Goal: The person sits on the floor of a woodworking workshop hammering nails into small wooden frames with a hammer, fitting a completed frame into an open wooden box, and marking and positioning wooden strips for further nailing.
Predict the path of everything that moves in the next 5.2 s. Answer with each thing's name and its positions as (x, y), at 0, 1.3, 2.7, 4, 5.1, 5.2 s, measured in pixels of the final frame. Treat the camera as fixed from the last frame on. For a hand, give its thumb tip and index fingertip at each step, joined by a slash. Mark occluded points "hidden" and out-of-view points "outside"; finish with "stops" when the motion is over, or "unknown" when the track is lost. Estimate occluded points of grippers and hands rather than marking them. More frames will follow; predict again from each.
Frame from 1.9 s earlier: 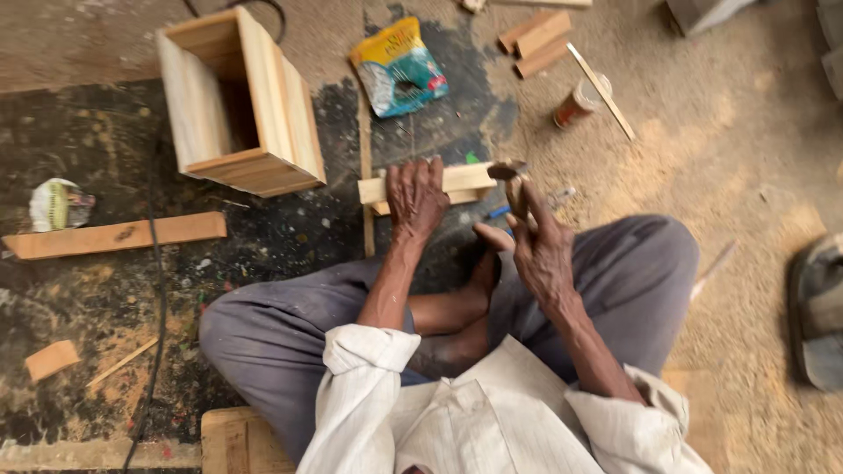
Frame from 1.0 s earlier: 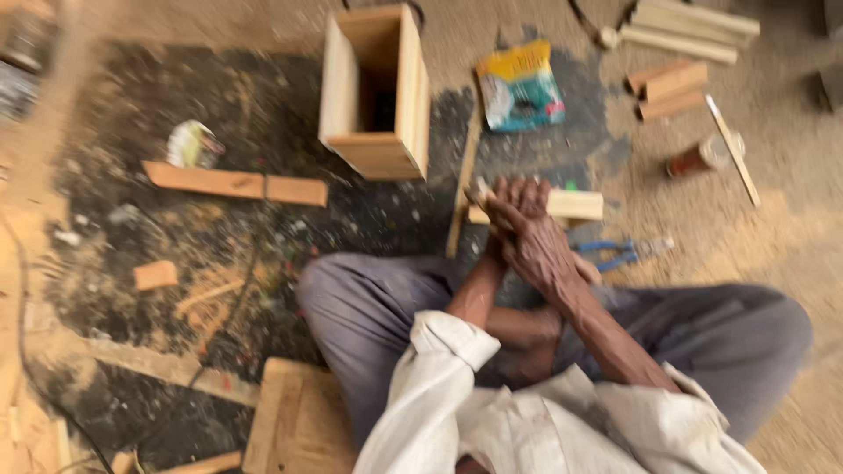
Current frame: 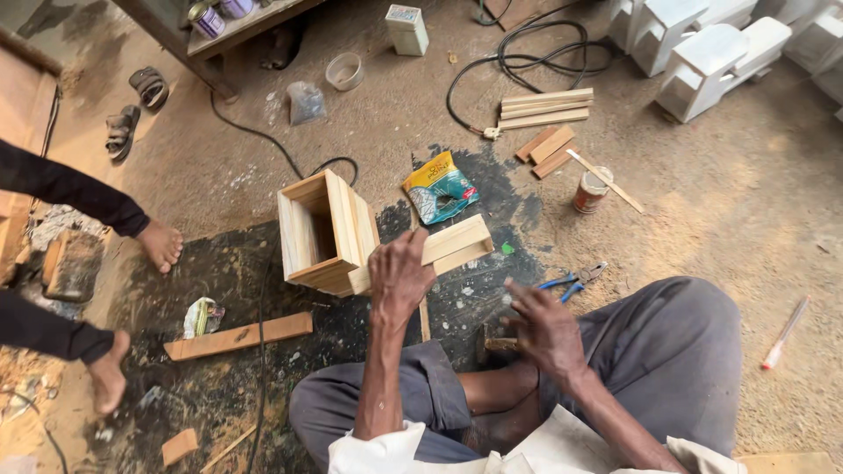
small rectangular wooden frame: (424, 257) (448, 320) (464, 270) (469, 277) (473, 288) (476, 287)
left hand: (427, 255)/(421, 244) (371, 377)/(360, 326) (415, 266)/(424, 280) (428, 272)/(431, 289) (422, 295)/(429, 288) (422, 295)/(420, 288)
right hand: (513, 328)/(507, 284) (525, 343)/(517, 278) (501, 228)/(510, 249) (499, 229)/(506, 251) (534, 250)/(516, 247) (537, 250)/(517, 252)

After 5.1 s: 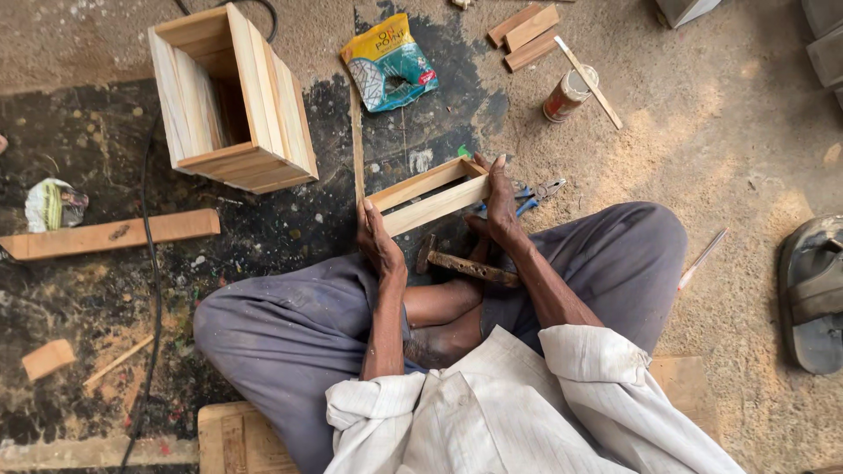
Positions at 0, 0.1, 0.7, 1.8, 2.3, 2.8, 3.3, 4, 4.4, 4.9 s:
small rectangular wooden frame: (425, 198) (428, 196) (427, 192) (416, 183) (415, 184) (418, 170) (415, 169) (412, 170) stops
wooden-handled hammer: (464, 266) (464, 266) (464, 266) (458, 261) (470, 261) (521, 190) (494, 146) (494, 176) (498, 173) (498, 167)
left hand: (364, 202)/(371, 193) (365, 202)/(361, 192) (370, 199)/(369, 191) (422, 179)/(420, 174) (437, 159)/(421, 153) (437, 158)/(412, 133) (431, 162)/(408, 135) (424, 164)/(406, 133) stops
right hand: (503, 161)/(478, 153) (504, 161)/(477, 160) (484, 165)/(477, 153) (454, 241)/(458, 195) (445, 268)/(439, 247) (507, 165)/(511, 156) (474, 129)/(483, 97) (490, 140)/(487, 144) (491, 134)/(490, 137) (486, 142)/(480, 139)

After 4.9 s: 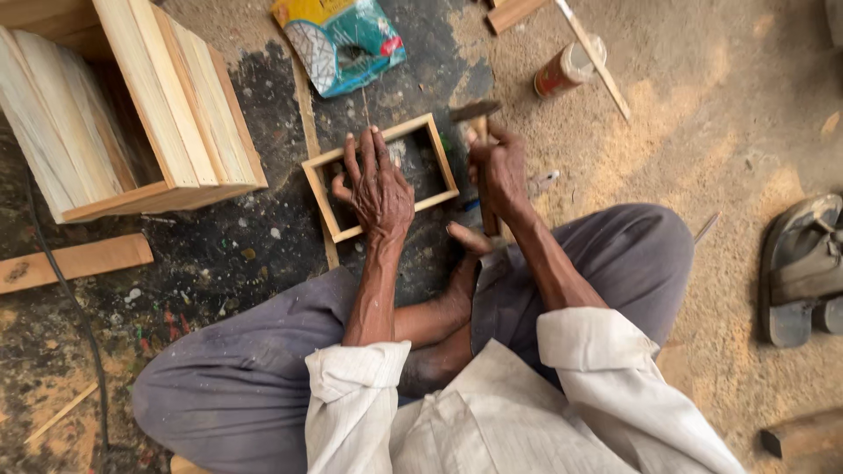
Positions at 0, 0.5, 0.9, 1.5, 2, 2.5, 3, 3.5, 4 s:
small rectangular wooden frame: (381, 178) (379, 178) (378, 178) (381, 180) (390, 171) (399, 170) (405, 174) stops
wooden-handled hammer: (483, 161) (471, 130) (453, 145) (503, 170) (533, 197) stops
left hand: (391, 166)/(370, 131) (388, 168)/(371, 132) (388, 169)/(372, 127) (383, 160)/(353, 124) (323, 171)/(311, 152) (328, 150)/(325, 138) (339, 140)/(335, 132) (364, 200)/(332, 185) (353, 204)/(334, 193)
right hand: (473, 142)/(464, 135) (454, 129)/(458, 104) (446, 137)/(447, 103) (485, 164)/(496, 114) (473, 200)/(461, 158) (466, 194)/(463, 172) (458, 194)/(464, 181) (459, 225)/(462, 174) (475, 194)/(472, 166)

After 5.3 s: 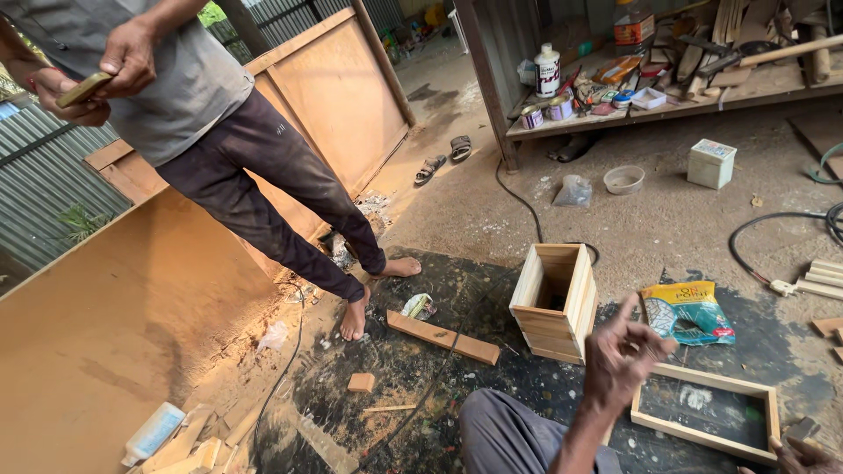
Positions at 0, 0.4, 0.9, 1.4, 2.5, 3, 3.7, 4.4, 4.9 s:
wooden-handled hammer: (814, 445) (814, 445) (814, 445) (814, 445) (814, 445) (814, 445) (814, 445) outside outside
left hand: (670, 339)/(631, 294) (706, 309)/(688, 285) outside outside (651, 325)/(629, 325) (711, 439)/(689, 408) outside (727, 419)/(706, 383) (722, 413)/(709, 373)

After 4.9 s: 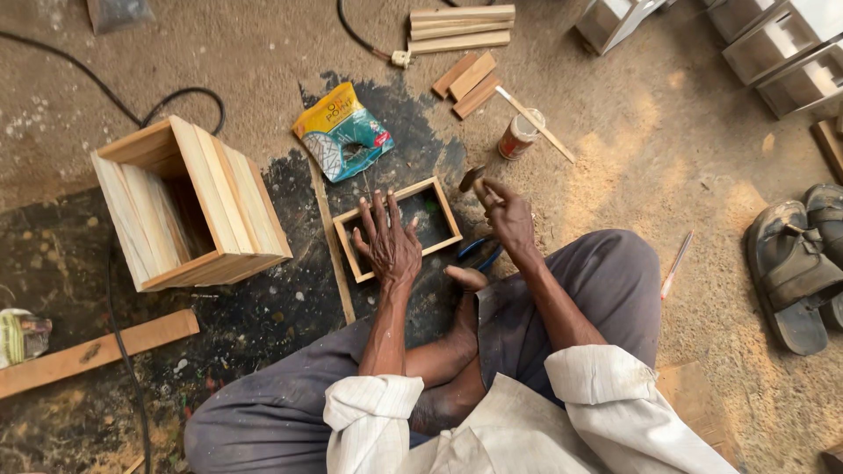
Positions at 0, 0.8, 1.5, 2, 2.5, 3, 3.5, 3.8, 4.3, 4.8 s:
wooden-handled hammer: (491, 204) (470, 192) (466, 199) (495, 213) (497, 201) (400, 209) (372, 221) (369, 213) (406, 199) (515, 221)
left hand: (412, 218)/(389, 189) (408, 221)/(388, 189) (406, 220)/(388, 183) (357, 237)/(324, 226) (359, 230)/(326, 218) (412, 216)/(383, 188) (414, 211)/(382, 184) (412, 215)/(386, 191) (416, 218)/(383, 187) (343, 244)/(330, 231)
right hand: (488, 204)/(483, 176) (464, 189)/(456, 167) (467, 196)/(459, 167) (483, 198)/(489, 181) (487, 193)/(499, 172) (414, 218)/(390, 190) (374, 221)/(338, 198) (373, 228)/(338, 199) (414, 203)/(389, 177) (493, 219)/(514, 194)

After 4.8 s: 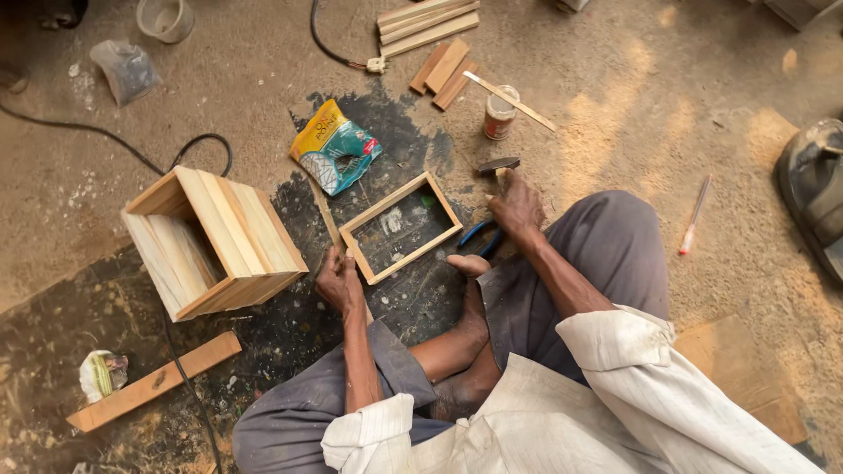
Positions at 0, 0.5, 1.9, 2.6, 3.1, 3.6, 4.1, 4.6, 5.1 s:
small rectangular wooden frame: (400, 228) (399, 230) (399, 228) (398, 221) (378, 211) (145, 240) (169, 238) (164, 234) (162, 229)
left hand: (347, 247)/(334, 237) (339, 232)/(333, 228) (363, 251)/(353, 245) (423, 259)/(405, 234) (395, 245)/(389, 240) (176, 233)/(170, 245) (201, 236)/(193, 244) (167, 218)/(116, 221) (191, 234)/(116, 238)
right hand: (489, 197)/(507, 168) (457, 219)/(458, 216) (449, 225)/(459, 226) (445, 207)/(452, 196) (467, 180)/(468, 182) (458, 186)/(461, 184) (453, 190)/(455, 187) (452, 192)/(452, 186) (290, 262)/(253, 240)

